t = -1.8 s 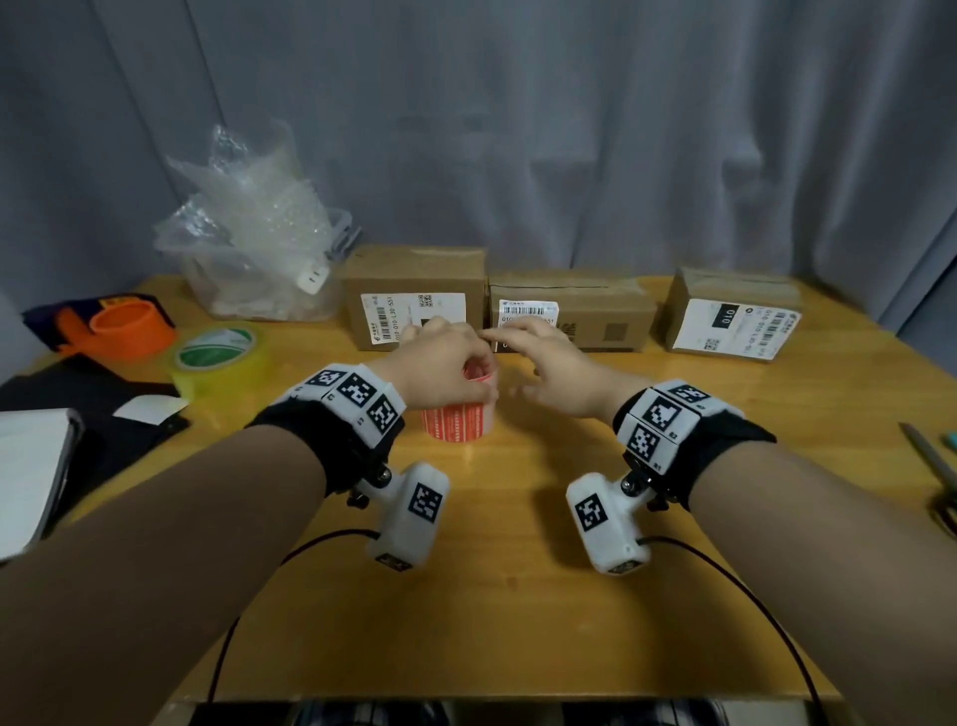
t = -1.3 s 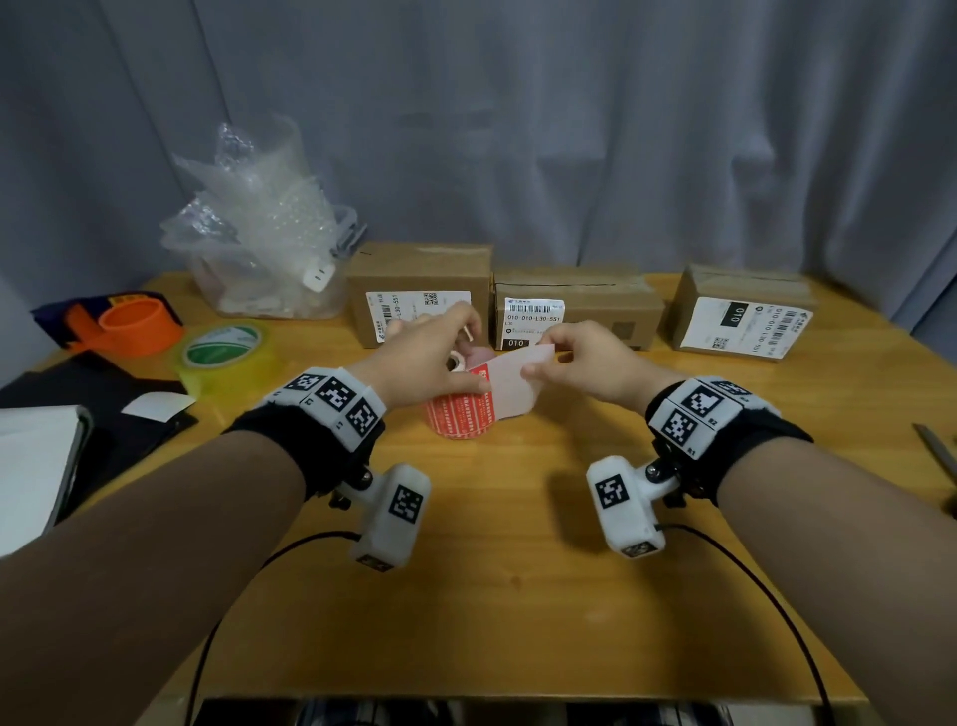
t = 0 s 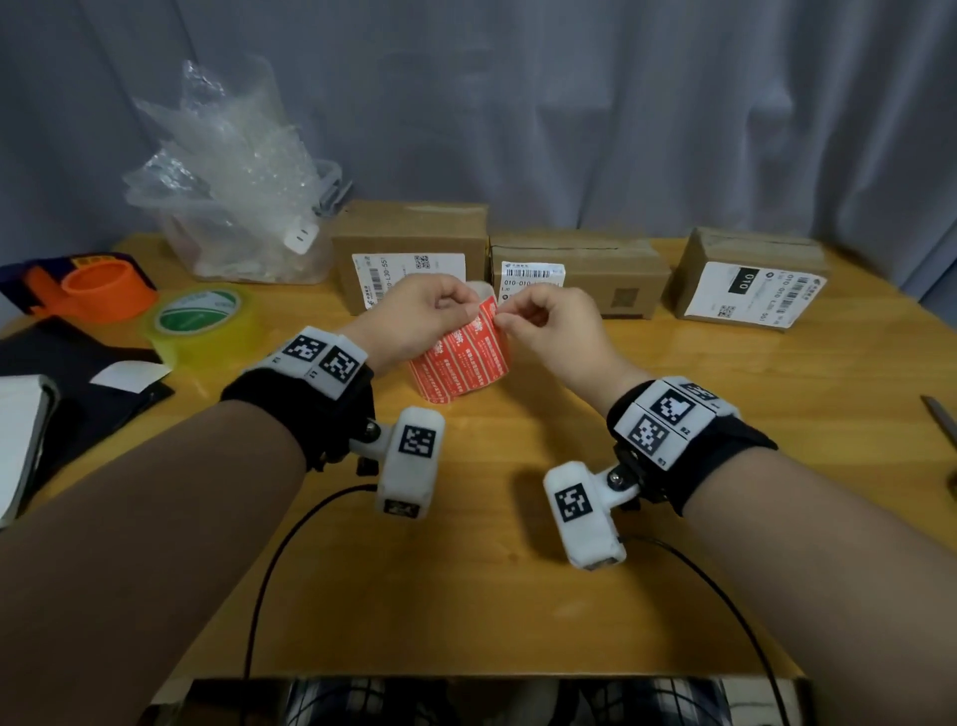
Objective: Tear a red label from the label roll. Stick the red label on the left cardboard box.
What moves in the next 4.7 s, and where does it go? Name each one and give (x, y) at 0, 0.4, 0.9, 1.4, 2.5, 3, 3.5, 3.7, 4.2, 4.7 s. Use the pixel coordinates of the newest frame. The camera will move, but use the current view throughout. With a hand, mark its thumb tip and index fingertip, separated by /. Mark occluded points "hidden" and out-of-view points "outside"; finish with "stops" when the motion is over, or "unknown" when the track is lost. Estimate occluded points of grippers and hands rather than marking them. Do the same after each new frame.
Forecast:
roll of red labels: (459, 359) (456, 353) (451, 361) (453, 363) (463, 357) (464, 383) (460, 375) stops
red label sticker: hidden hidden hidden hidden (542, 319) (598, 299) (507, 170) (468, 159) (430, 152) (435, 129)
left hand: (480, 308)/(485, 311) (483, 300)/(486, 301) (482, 303)/(464, 281) (489, 303)/(486, 281) (452, 302)/(441, 294) (512, 296)/(506, 310) (491, 188)/(485, 203) (457, 177)/(455, 200) (418, 169)/(419, 183) (392, 154)/(387, 156)
right hand: (497, 313)/(496, 315) (491, 302)/(490, 300) (484, 304)/(485, 305) (480, 303)/(482, 309) (568, 302)/(574, 312) (624, 271)/(625, 287) (492, 213)/(499, 210) (460, 204)/(473, 193) (424, 148)/(432, 157) (436, 126)/(444, 140)

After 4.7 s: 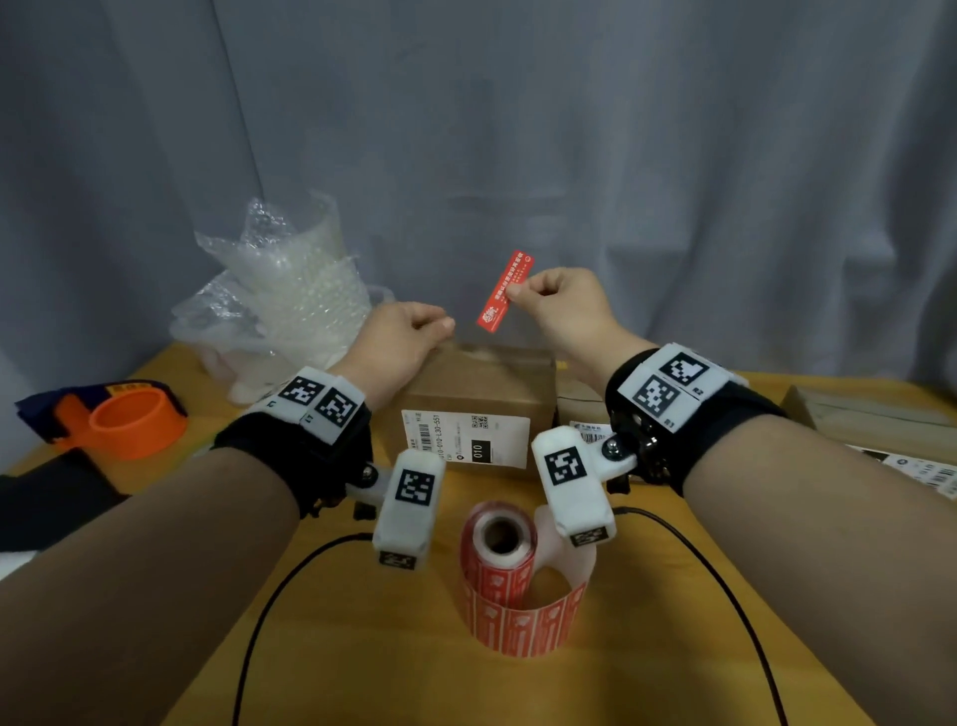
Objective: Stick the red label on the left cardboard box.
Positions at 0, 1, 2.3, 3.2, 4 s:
red label sticker: (505, 290) (488, 363) (481, 365) (483, 368) (482, 378)
left hand: (456, 313)/(449, 307) (468, 371)/(472, 368) (467, 369)/(471, 371) (487, 379)/(471, 374) (468, 377)/(464, 347)
right hand: (506, 285)/(516, 304) (490, 366)/(510, 358) (477, 369)/(488, 372) (472, 384)/(491, 378) (492, 386)/(475, 368)

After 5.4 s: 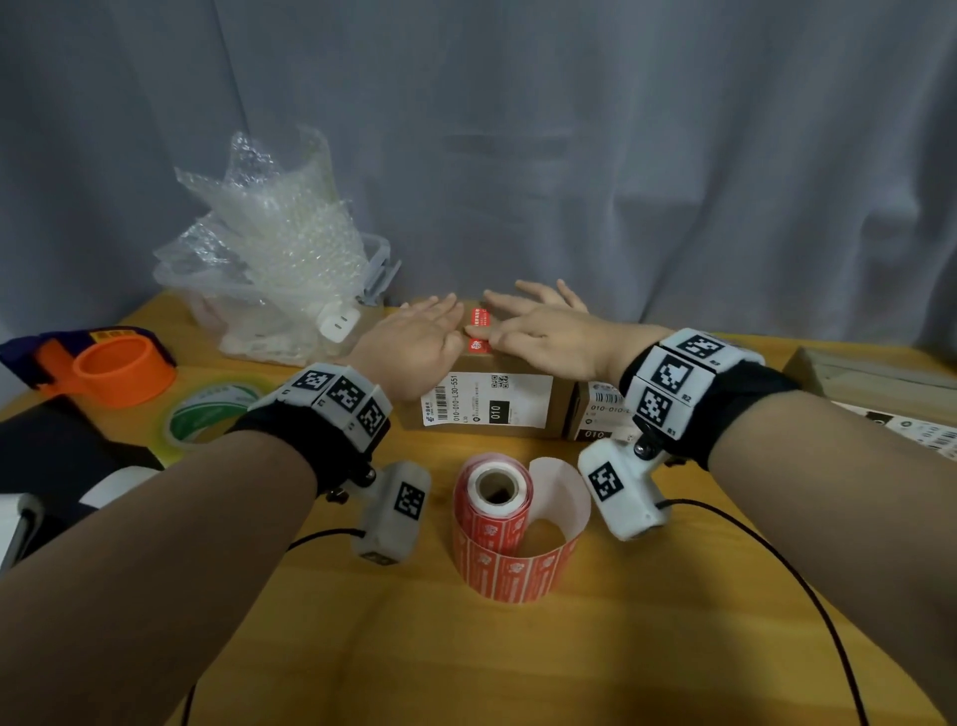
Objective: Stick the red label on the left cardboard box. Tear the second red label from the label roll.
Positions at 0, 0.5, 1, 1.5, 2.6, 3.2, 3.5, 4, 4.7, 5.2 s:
roll of red labels: (510, 531) (510, 531) (510, 531) (510, 531) (516, 549) (547, 512) (536, 495) (532, 493) (532, 505) (531, 511)
left hand: (457, 327)/(461, 298) (456, 327)/(464, 300) (463, 326)/(465, 298) (485, 340)/(466, 300) (588, 512)/(554, 498) (576, 463)/(566, 470) (557, 440)/(560, 448) (561, 418)/(560, 420) (565, 433)/(553, 402) (572, 430)/(564, 412)
right hand: (490, 332)/(464, 330) (490, 361)/(468, 317) (493, 370)/(470, 311) (490, 393)/(468, 310) (611, 531)/(571, 497) (619, 445)/(630, 446) (613, 421)/(623, 391) (576, 420)/(578, 412) (557, 431)/(567, 418) (559, 423)/(566, 422)

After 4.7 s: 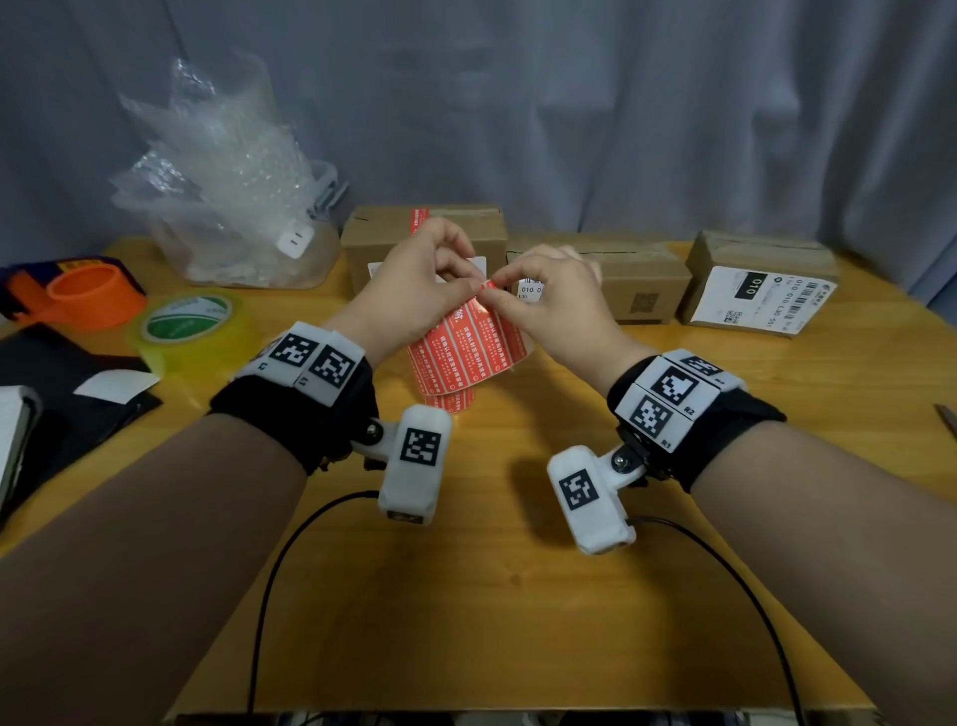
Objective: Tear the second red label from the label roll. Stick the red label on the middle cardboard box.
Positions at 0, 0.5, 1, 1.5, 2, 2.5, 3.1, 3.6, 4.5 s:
roll of red labels: (465, 349) (462, 347) (459, 346) (458, 351) (461, 348) (465, 347) (445, 308) stops
red label sticker: hidden hidden hidden hidden (507, 273) (561, 285) (571, 262) (539, 230) (629, 185)
left hand: (484, 281)/(472, 255) (487, 273)/(477, 254) (479, 266)/(470, 241) (486, 272)/(472, 254) (482, 272)/(473, 292) (473, 283)/(448, 306) (537, 235)/(549, 287) (532, 239)/(537, 254) (607, 231)/(574, 209)
right hand: (479, 281)/(490, 277) (479, 273)/(489, 280) (475, 271)/(482, 283) (485, 270)/(484, 284) (522, 264)/(518, 273) (598, 261)/(592, 271) (593, 231)/(583, 237) (557, 265)/(551, 245) (629, 186)/(628, 198)

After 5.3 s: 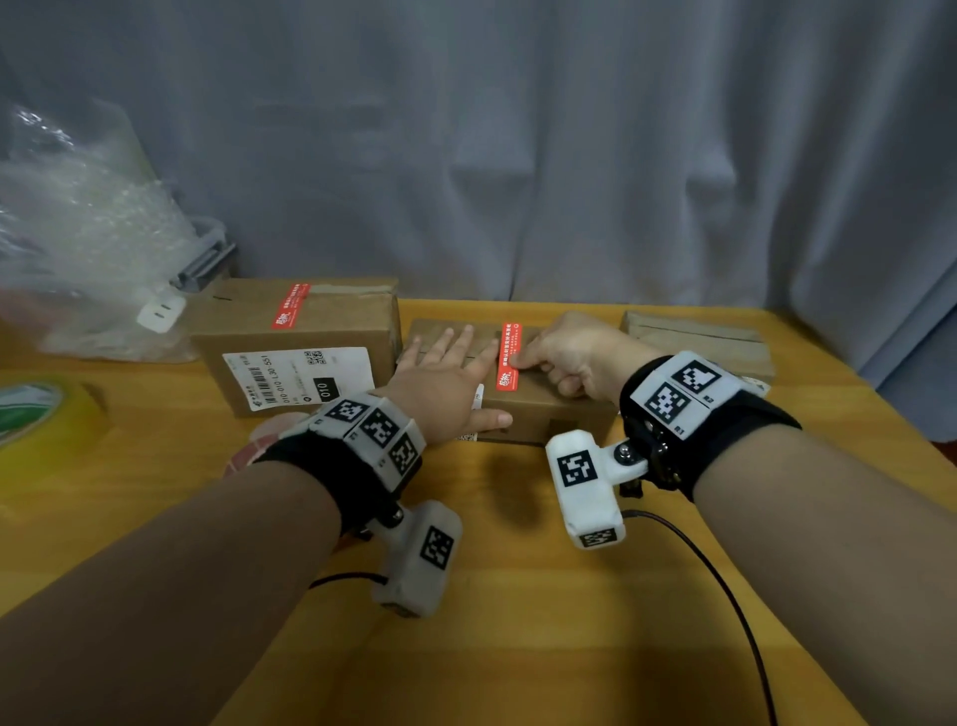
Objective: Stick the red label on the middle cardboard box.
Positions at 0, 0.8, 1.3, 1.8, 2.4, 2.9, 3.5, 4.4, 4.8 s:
red label sticker: (510, 356) (506, 355) (507, 354) (508, 358) (509, 361) (510, 363) (509, 369) (487, 370) (487, 370)
left hand: (510, 414)/(497, 333) (502, 360)/(496, 334) (500, 364)/(500, 329) (500, 362)/(499, 328) (500, 361)/(502, 330) (501, 362)/(502, 330) (493, 362)/(500, 332) (488, 368)/(492, 337) (494, 374)/(491, 342)
right hand: (506, 366)/(520, 355) (496, 373)/(511, 363) (497, 376)/(508, 364) (506, 345)/(521, 347) (505, 343)/(525, 353) (509, 320)/(535, 327) (531, 392)/(503, 368) (521, 384)/(496, 371) (503, 359)/(500, 345)

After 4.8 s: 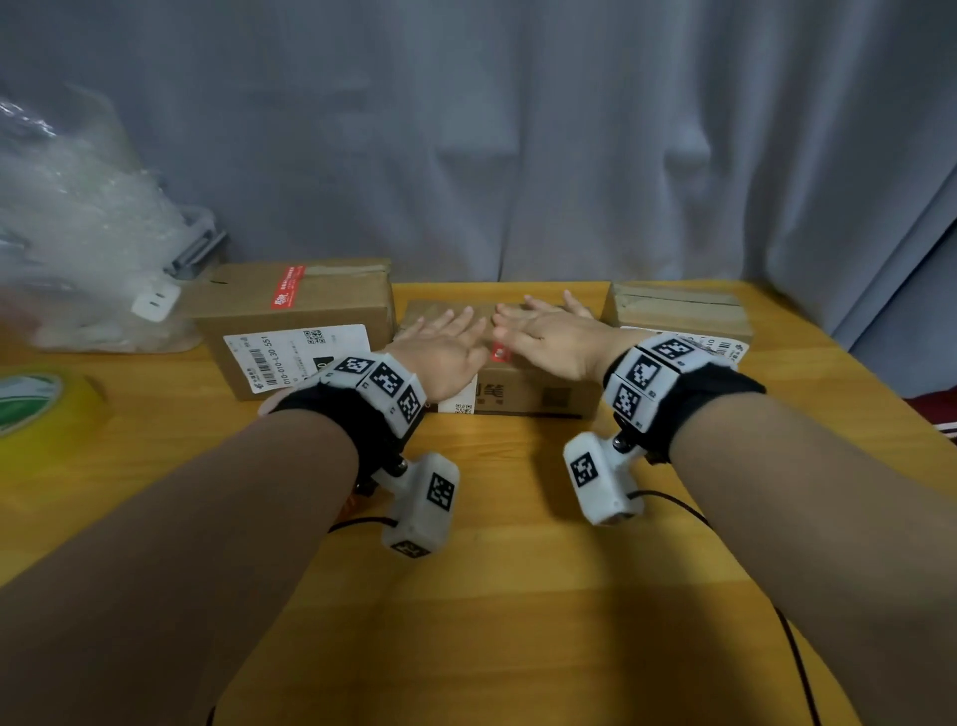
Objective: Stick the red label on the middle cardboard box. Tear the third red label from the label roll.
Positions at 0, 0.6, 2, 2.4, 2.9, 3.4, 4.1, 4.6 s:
roll of red labels: (274, 401) (274, 401) (297, 508) (339, 479) (347, 488) (339, 474) (319, 493) (318, 492)
left hand: (489, 346)/(483, 318) (507, 377)/(519, 330) (329, 408)/(336, 398) (344, 451)/(353, 413) (383, 406)/(383, 415) (355, 385)/(361, 393) (362, 389)/(377, 395) (365, 389)/(375, 399)
right hand: (497, 331)/(493, 320) (526, 347)/(507, 320) (395, 467)/(337, 408) (409, 434)/(417, 416) (409, 413)/(401, 400) (412, 374)/(424, 367) (356, 396)/(377, 392) (367, 386)/(370, 394)

